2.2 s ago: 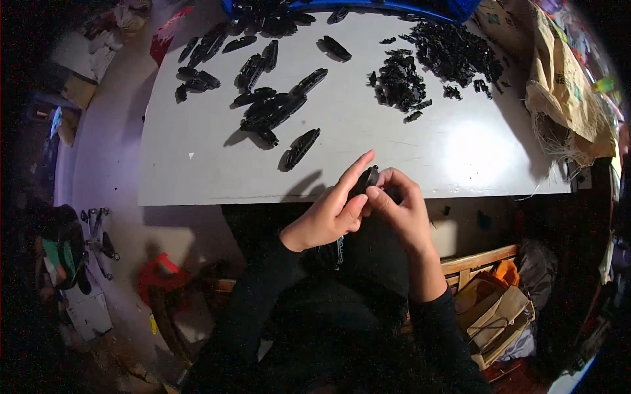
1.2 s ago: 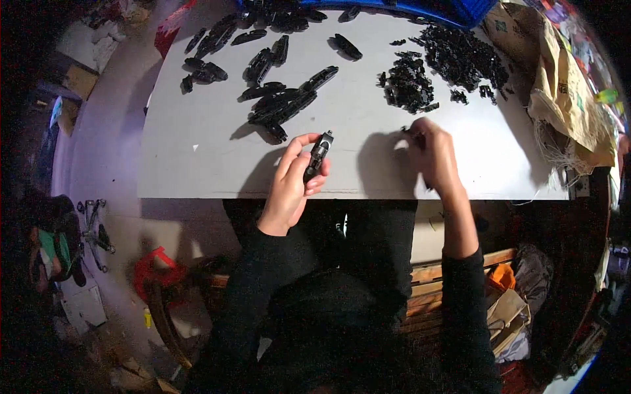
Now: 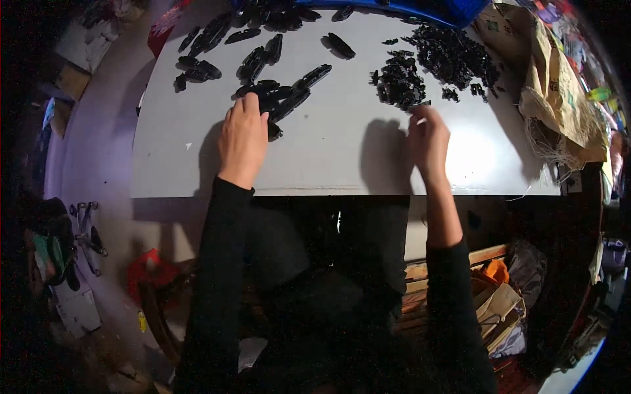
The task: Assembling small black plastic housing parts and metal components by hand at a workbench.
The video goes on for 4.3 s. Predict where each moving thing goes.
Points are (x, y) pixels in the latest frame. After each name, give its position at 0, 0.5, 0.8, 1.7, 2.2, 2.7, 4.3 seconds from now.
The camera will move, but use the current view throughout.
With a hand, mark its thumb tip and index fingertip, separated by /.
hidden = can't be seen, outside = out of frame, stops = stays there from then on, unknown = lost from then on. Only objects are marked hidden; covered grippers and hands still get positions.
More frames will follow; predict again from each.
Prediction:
black plastic housing: hidden (288, 142) (324, 157) (346, 162) (359, 189) hidden hidden
black plastic housing: (271, 128) (271, 128) (271, 128) (271, 128) (271, 128) (266, 130) (388, 165)
small black component: hidden (412, 128) (413, 128) (362, 187) hidden hidden hidden
left hand: (261, 113)/(254, 98) (281, 153)/(287, 140) (318, 166)/(327, 158) (347, 183)/(341, 147) (353, 204)/(356, 160) (264, 133)/(261, 115) (306, 116)/(297, 97)
right hand: (411, 122)/(410, 113) (431, 132)/(426, 124) (412, 126)/(421, 137) (361, 190)/(359, 188) (358, 195)/(360, 186) (386, 131)/(396, 132) (382, 128)/(383, 129)

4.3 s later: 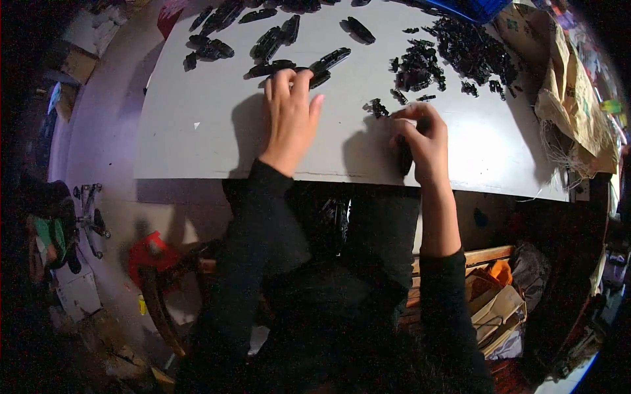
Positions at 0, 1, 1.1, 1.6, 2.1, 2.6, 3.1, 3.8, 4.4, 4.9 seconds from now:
black plastic housing: (404, 155) (398, 173) (386, 184) hidden hidden hidden hidden hidden hidden hidden
black plastic housing: (312, 83) (337, 137) (339, 139) (352, 149) (348, 210) hidden hidden hidden hidden hidden
black plastic housing: (285, 77) (285, 77) (285, 77) (285, 77) (285, 77) (287, 96) (316, 127) (358, 156) (376, 154) (408, 115)
small black component: hidden (371, 143) (356, 155) hidden hidden hidden hidden hidden hidden hidden
small black component: hidden (367, 111) (367, 111) (367, 111) (367, 111) (369, 106) (340, 166) hidden hidden hidden
left hand: (319, 99)/(310, 78) (331, 140)/(341, 127) (331, 143)/(340, 126) (346, 167)/(342, 124) (336, 217)/(352, 184) (298, 92)/(282, 80) (315, 134)/(318, 120) (356, 174)/(353, 131) (368, 174)/(371, 136) (337, 66)/(327, 55)
right hand: (399, 116)/(399, 116) (371, 148)/(376, 149) (359, 160)/(359, 161) (358, 173)/(354, 162) (342, 223)/(347, 208) (373, 112)/(380, 107) (343, 163)/(343, 161) (356, 163)/(361, 153) (376, 156)/(380, 155) (397, 112)/(411, 111)

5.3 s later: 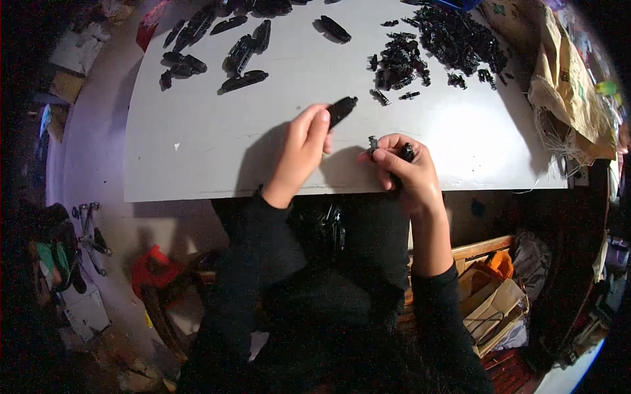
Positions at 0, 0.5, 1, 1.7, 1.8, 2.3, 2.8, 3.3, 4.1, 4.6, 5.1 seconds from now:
black plastic housing: (402, 164) (391, 172) hidden hidden hidden hidden hidden hidden hidden hidden hidden
black plastic housing: (337, 112) (355, 150) (404, 151) (396, 143) (383, 147) (354, 175) (358, 167) hidden hidden hidden hidden
black plastic housing: (244, 81) (244, 81) (244, 81) (282, 119) (289, 124) (317, 137) (306, 135) (332, 155) hidden hidden hidden
black plastic housing: (334, 30) (334, 30) (334, 30) (334, 30) (334, 30) (334, 30) (334, 30) (334, 30) (328, 40) (343, 122) (364, 152)
small black component: (380, 97) (380, 97) (380, 97) (377, 96) (354, 107) (327, 146) (328, 152) hidden hidden hidden hidden
small black component: (409, 96) (409, 96) (409, 96) (409, 96) (409, 96) (409, 96) (409, 96) (409, 96) (411, 95) (383, 143) hidden
left hand: (325, 111)/(335, 118) (353, 169)/(355, 125) (280, 102)/(270, 78) (284, 125)/(287, 116) (288, 129)/(297, 119) (314, 156)/(311, 122) (298, 154)/(288, 116) (325, 176)/(321, 126) (325, 46)/(324, 34) (337, 127)/(347, 112) (357, 166)/(361, 121)
right hand: (375, 151)/(377, 149) (367, 160)/(368, 148) (402, 113)/(395, 124) (379, 102)/(387, 102) (360, 111)/(366, 113) (323, 147)/(328, 147) (321, 158)/(327, 155) (334, 157)/(341, 147) (406, 104)/(413, 101) (382, 150)/(382, 148) (360, 149)/(365, 147)

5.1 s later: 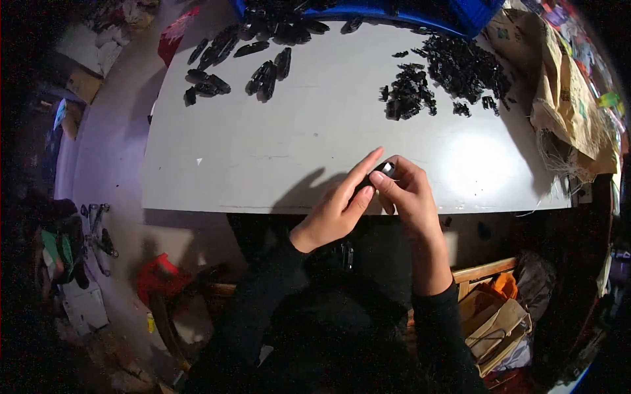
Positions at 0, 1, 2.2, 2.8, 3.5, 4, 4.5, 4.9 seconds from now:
bunch of black plastic housings: (252, 53) (259, 53) (304, 115) (289, 106) stops
heap of small black components: (408, 93) (408, 93) (408, 93) (382, 134) (375, 146) stops
black plastic housing: hidden hidden hidden hidden (320, 169) (328, 198) (354, 222) hidden
small black component: hidden hidden hidden hidden (391, 165) (374, 215) hidden hidden
left hand: (370, 190)/(375, 150) (223, 54)/(211, 45) (300, 105)/(296, 72) (336, 191)/(351, 176) (322, 184)/(317, 174) (314, 196)/(335, 190) (345, 239)/(344, 200) (316, 219)/(318, 197)
right hand: (374, 175)/(378, 173) (348, 36)/(340, 16) (329, 113)/(321, 69) (392, 139)/(379, 116) (390, 172)/(401, 172) (373, 218)/(374, 218) (353, 227)/(359, 226) (346, 242)/(354, 226)

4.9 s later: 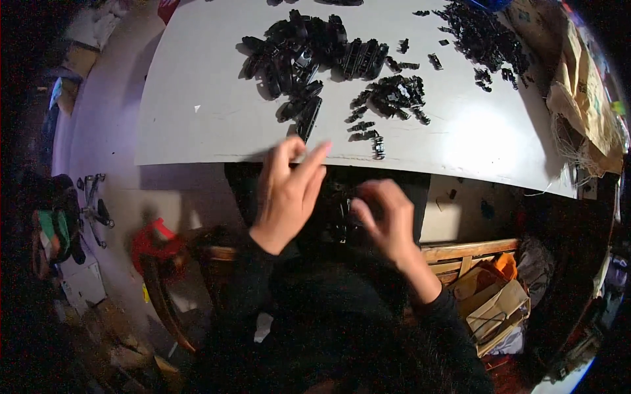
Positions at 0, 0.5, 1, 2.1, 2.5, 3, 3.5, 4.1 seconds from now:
black plastic housing: (308, 119) (311, 154) (341, 166) (388, 166) (380, 171) hidden hidden hidden
black plastic housing: (301, 100) (301, 100) (301, 100) (325, 126) (347, 144) (401, 163) hidden hidden
black plastic housing: hidden hidden hidden hidden hidden hidden (284, 113) (339, 146)
small black component: (379, 147) (376, 176) (352, 187) hidden hidden hidden hidden hidden
small black component: (364, 136) (364, 136) (364, 136) (360, 157) hidden hidden hidden hidden
left hand: (326, 172)/(329, 146) (298, 152)/(312, 137) (337, 174)/(336, 145) (313, 131)/(310, 120) (339, 161)/(339, 126) (306, 127)/(313, 92) (281, 122)/(278, 107) (337, 165)/(334, 125)
right hand: (357, 200)/(367, 183) (379, 179)/(380, 178) (354, 194)/(355, 195) (358, 163)/(364, 160) (347, 169)/(353, 168) (399, 148)/(394, 150) (357, 140)/(368, 131) (349, 179)/(350, 169)

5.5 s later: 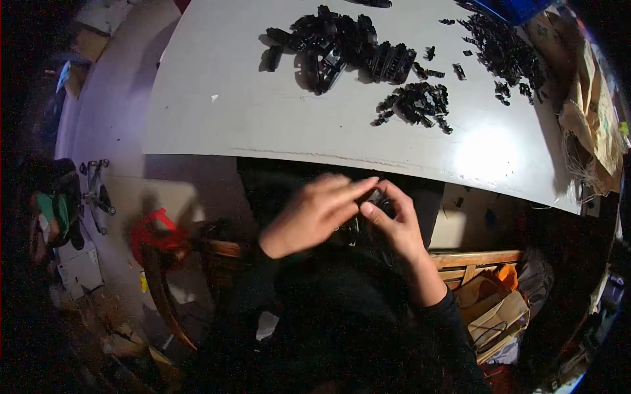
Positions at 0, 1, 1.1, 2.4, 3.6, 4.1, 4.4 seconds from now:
black plastic housing: hidden (320, 52) (321, 54) (400, 146) (402, 158) hidden hidden
black plastic housing: hidden hidden hidden (315, 56) (369, 141) (444, 168) hidden
left hand: (345, 210)/(368, 181) (338, 79)/(333, 71) (334, 81)/(332, 74) (315, 99)/(329, 66) (366, 163)/(365, 114) (285, 46)/(283, 30) (278, 49)/(273, 36)
right hand: (360, 208)/(366, 204) (382, 140)/(386, 142) (385, 143)/(387, 145) (403, 141)/(407, 143) (371, 148)/(376, 142) (452, 134)/(449, 132) (413, 111)/(422, 103)

